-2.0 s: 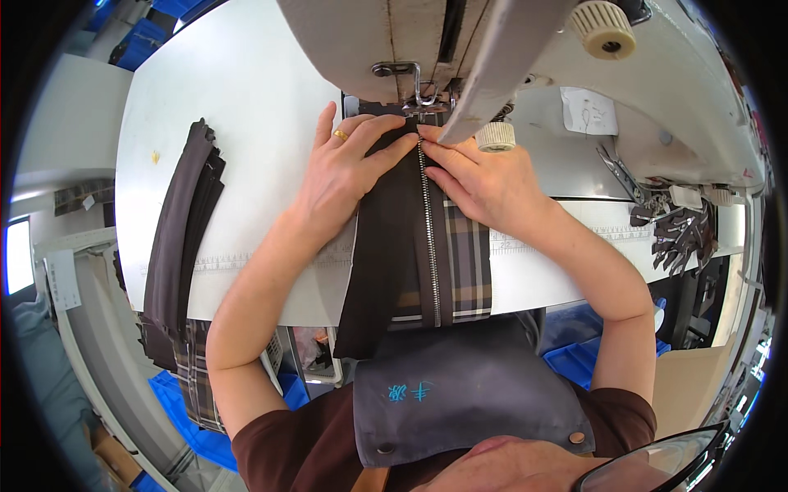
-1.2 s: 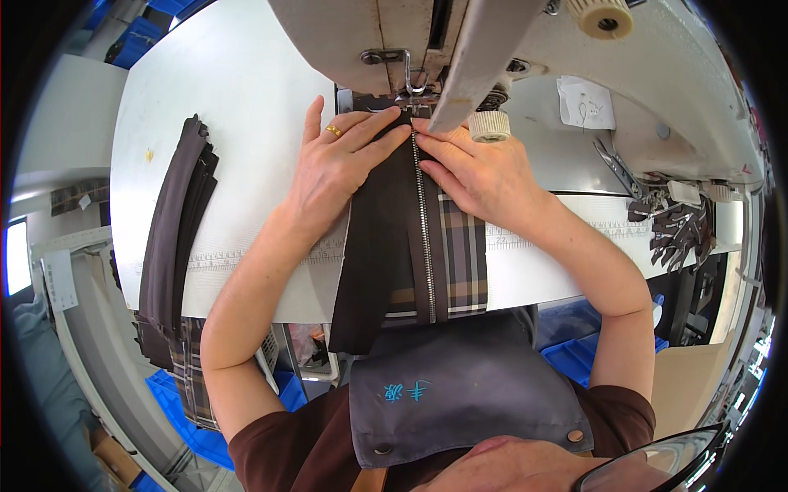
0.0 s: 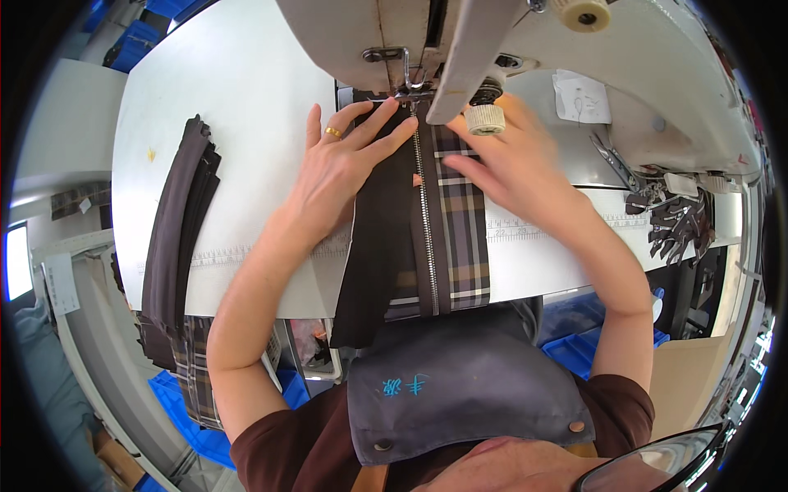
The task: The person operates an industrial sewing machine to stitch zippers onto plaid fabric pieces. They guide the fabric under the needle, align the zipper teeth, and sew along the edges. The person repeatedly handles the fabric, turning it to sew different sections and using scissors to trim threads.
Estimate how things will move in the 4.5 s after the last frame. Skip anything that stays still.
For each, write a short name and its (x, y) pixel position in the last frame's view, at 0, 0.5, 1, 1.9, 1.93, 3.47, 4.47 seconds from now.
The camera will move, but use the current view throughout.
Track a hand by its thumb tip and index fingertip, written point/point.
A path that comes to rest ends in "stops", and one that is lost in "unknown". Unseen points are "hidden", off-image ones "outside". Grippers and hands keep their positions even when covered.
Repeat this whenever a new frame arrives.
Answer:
dark brown fabric strip: (379, 221) (374, 222) (377, 222) (381, 225) (381, 225) (397, 232) (397, 235)
left hand: (381, 167)/(410, 121) (375, 170)/(406, 124) (359, 165)/(409, 120) (371, 165)/(412, 128) (372, 165)/(413, 129) (390, 303)/(412, 286) (407, 309)/(420, 287)

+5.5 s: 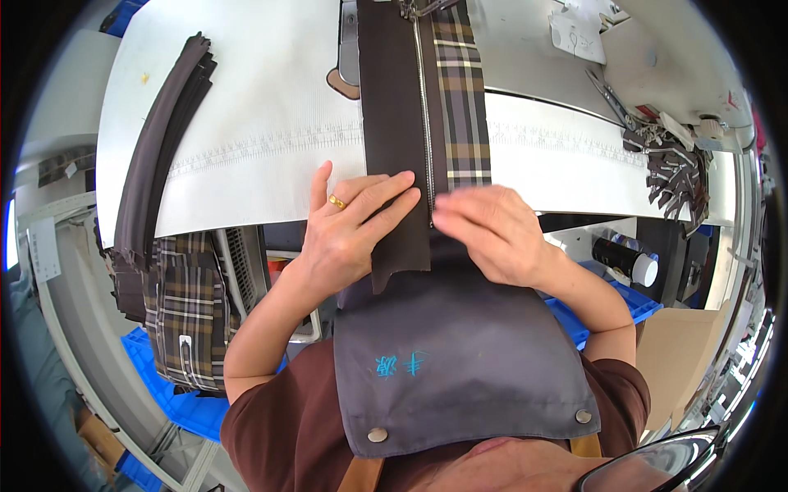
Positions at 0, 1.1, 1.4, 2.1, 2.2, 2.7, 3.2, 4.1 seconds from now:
plaid fabric panel with zipper: (459, 164) (460, 150) (461, 146) (457, 113) (458, 103) (444, 76) (426, 87) (418, 77)
dark brown fabric strip: (394, 141) (394, 135) (395, 131) (395, 108) (397, 102) (384, 28) (378, 15) (377, 8)
left hand: (380, 220)/(408, 194) (405, 86)/(406, 46) (396, 91)/(395, 50) (397, 83)/(406, 46) (396, 82)/(406, 46) (398, 76)/(403, 48) (395, 70)/(408, 42) (391, 50)/(408, 33)
right hand: (456, 239)/(443, 216) (447, 236)/(429, 210) (448, 237)/(430, 211) (444, 207)/(424, 160) (445, 192)/(424, 148) (437, 124)/(421, 87) (439, 81)/(422, 57) (449, 66)/(431, 41)

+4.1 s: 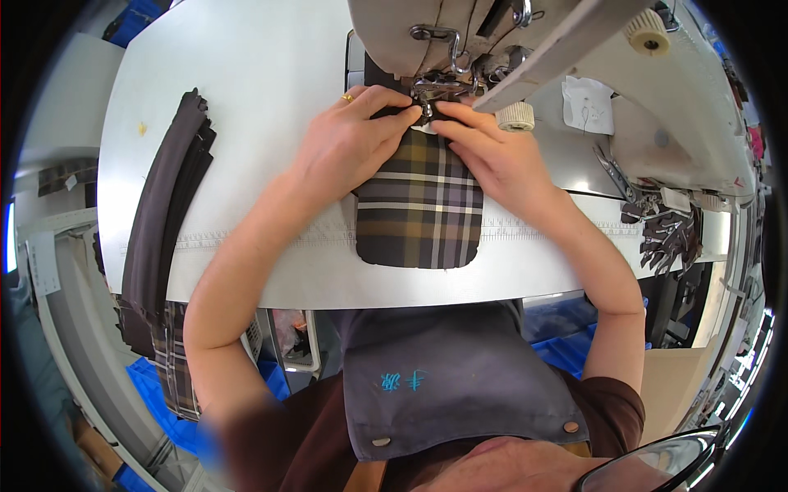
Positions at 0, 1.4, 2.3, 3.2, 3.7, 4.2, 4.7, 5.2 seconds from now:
plaid fabric panel with zipper: (425, 160) (423, 159) (410, 138) (426, 149) (425, 149) (423, 162) (421, 162) (420, 151)
left hand: (398, 128)/(416, 111) (397, 118)/(406, 107) (395, 98)/(400, 94) (406, 102)/(406, 97) (401, 111)/(406, 98) (377, 124)/(407, 110) (379, 120)/(408, 111) (384, 107)/(407, 102)
right hand: (456, 145)/(440, 120) (438, 123)/(436, 106) (384, 191)/(384, 175) (434, 218)/(423, 200) (431, 218)/(422, 201) (456, 128)/(428, 111) (454, 133)/(428, 113) (458, 119)/(429, 102)

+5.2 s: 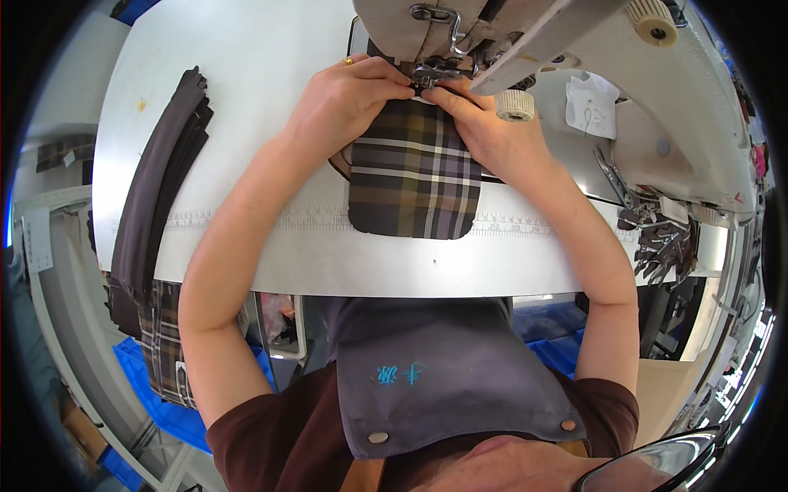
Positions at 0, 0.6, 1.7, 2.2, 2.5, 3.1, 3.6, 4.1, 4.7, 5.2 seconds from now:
plaid fabric panel with zipper: (417, 141) (416, 135) (416, 130) (416, 129) (416, 130) (399, 131) (388, 91) (251, 150) (364, 170) (383, 151)
dark brown fabric strip: (380, 52) hidden hidden hidden hidden (385, 73) (342, 114) (276, 194) (423, 196) (448, 209)
left hand: (385, 95)/(407, 91) (383, 92)/(406, 88) (375, 91)/(401, 86) (380, 89)/(402, 86) (378, 92)/(400, 90) outside outside (205, 266)/(235, 235) (382, 297)/(412, 237) (410, 269)/(415, 189)
right hand: (458, 112)/(430, 93) (460, 113)/(436, 96) (744, 219)/(738, 196) (745, 213)/(742, 198) (763, 235)/(764, 225) (434, 162)/(435, 120) (431, 172)/(427, 121) (464, 78)/(468, 65) (440, 154)/(444, 106) (421, 146)/(421, 108)

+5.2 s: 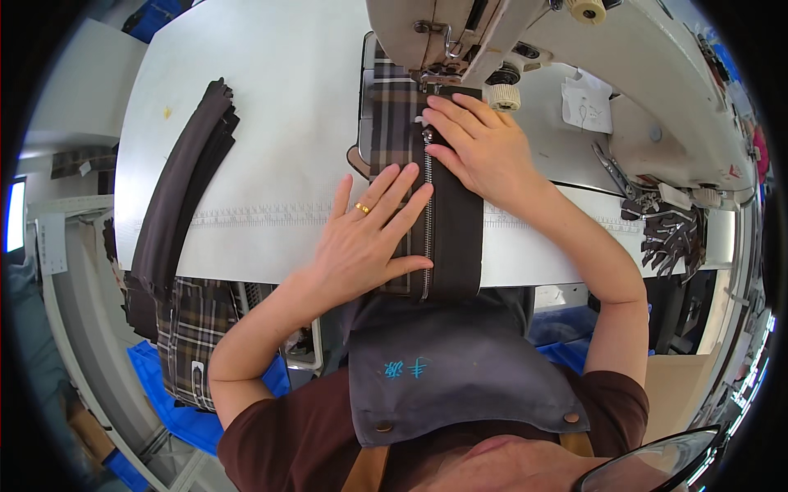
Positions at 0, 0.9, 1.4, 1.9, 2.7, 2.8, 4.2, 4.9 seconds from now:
plaid fabric panel with zipper: (396, 154) (406, 202) (405, 199) (402, 181) (400, 182) (401, 182) (402, 160) (401, 191)
left hand: (424, 264)/(427, 188) (402, 148)/(405, 142) (406, 136)/(442, 118) (404, 105)/(408, 84) (406, 135)/(418, 109) (407, 135)/(416, 109) (407, 204)/(417, 186) (406, 137)/(415, 118)
right hand: (431, 149)/(430, 115) (454, 170)/(449, 161) (457, 177)/(448, 163) (455, 146)/(443, 127) (447, 141)/(437, 125) (447, 142)/(438, 125) (438, 157)/(431, 129) (437, 159)/(430, 127)

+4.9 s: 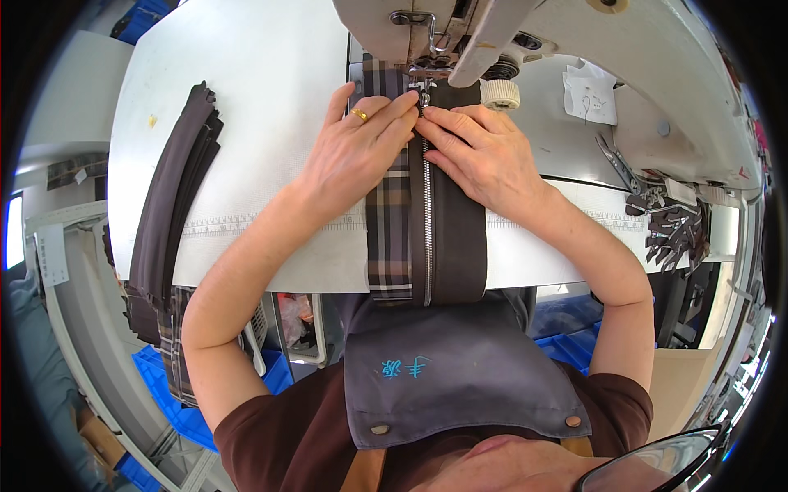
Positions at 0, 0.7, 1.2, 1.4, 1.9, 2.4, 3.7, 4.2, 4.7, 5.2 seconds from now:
plaid fabric panel with zipper: (394, 191) (402, 166) (401, 174) (399, 183) (393, 185) (420, 199) (422, 184) (423, 189) stops
dark brown fabric strip: hidden hidden (189, 273) (321, 279) (316, 251) (382, 211) (383, 203) (389, 207) (392, 203) (396, 208)
left hand: (398, 133)/(407, 112) (269, 166)/(259, 144) (228, 216)/(216, 199) (317, 310)/(318, 269) (299, 209)/(322, 171) (377, 137)/(408, 107) (383, 131)/(409, 108) (379, 134)/(416, 108) (383, 138)/(422, 111) (373, 137)/(420, 113)
right hand: (431, 155)/(423, 122) (445, 147)/(430, 117) (444, 145)/(430, 116) (437, 146)/(426, 120) (433, 150)/(427, 124) (433, 154)/(432, 128) (433, 159)/(432, 130) (435, 154)/(432, 127) (432, 146)/(438, 96) (440, 141)/(429, 106)

